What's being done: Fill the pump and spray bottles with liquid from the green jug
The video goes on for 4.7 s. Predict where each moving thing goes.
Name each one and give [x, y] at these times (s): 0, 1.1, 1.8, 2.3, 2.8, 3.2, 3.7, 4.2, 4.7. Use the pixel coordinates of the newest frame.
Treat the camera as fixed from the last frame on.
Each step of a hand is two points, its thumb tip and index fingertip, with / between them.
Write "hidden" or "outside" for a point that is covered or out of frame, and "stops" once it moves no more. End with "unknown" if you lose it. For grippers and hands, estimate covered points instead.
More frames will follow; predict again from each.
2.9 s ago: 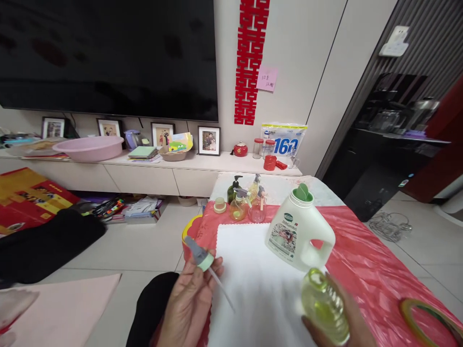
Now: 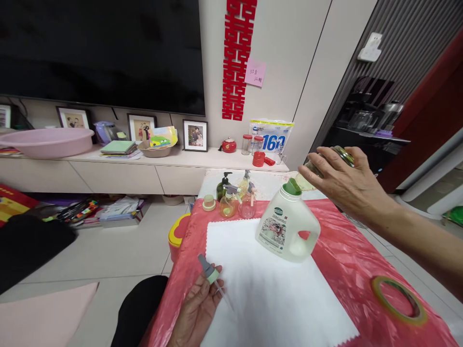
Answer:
yellow ribbed spray bottle body: [327, 164] [263, 316] [262, 317] [253, 316] [249, 318] [250, 322] [250, 324] [249, 326] [248, 327]
grey trigger spray head with tube: [208, 270] [194, 262] [183, 262] [214, 275] [219, 280] [218, 277] [220, 272] stops
left hand: [209, 282]/[208, 267] [202, 270]/[198, 260] [190, 269]/[184, 253] [221, 288]/[220, 272] [223, 293]/[227, 278] [226, 295]/[226, 288] [227, 293]/[227, 279] [228, 290]/[224, 274] [231, 289]/[228, 276]
right hand: [322, 172]/[306, 169] [268, 334]/[262, 286] [263, 335]/[262, 287] [251, 335]/[254, 284] [244, 337]/[252, 284] [245, 344]/[253, 288] [244, 345]/[252, 288] [243, 346]/[251, 292] outside/[249, 290]

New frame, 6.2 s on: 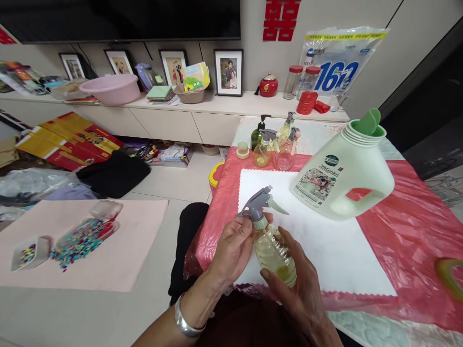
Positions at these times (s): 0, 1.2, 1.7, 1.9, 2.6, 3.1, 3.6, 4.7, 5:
yellow ribbed spray bottle body: [275, 255] [269, 256] [266, 184] [263, 174] stops
grey trigger spray head with tube: [258, 206] [257, 214] [273, 159] [264, 153] stops
left hand: [255, 221]/[260, 221] [260, 227]/[261, 218] [253, 228]/[256, 215] [252, 230]/[257, 220] [250, 228]/[257, 220] [249, 227]/[256, 221] [251, 227]/[256, 221] [241, 235]/[245, 272] [245, 235]/[248, 269]
right hand: [267, 266]/[280, 229] [261, 274]/[268, 230] [256, 195]/[275, 167] [254, 183]/[268, 162] [271, 199]/[279, 186] [371, 198]/[389, 187] [363, 189]/[372, 174] [290, 251]/[286, 276] [287, 249]/[282, 271]

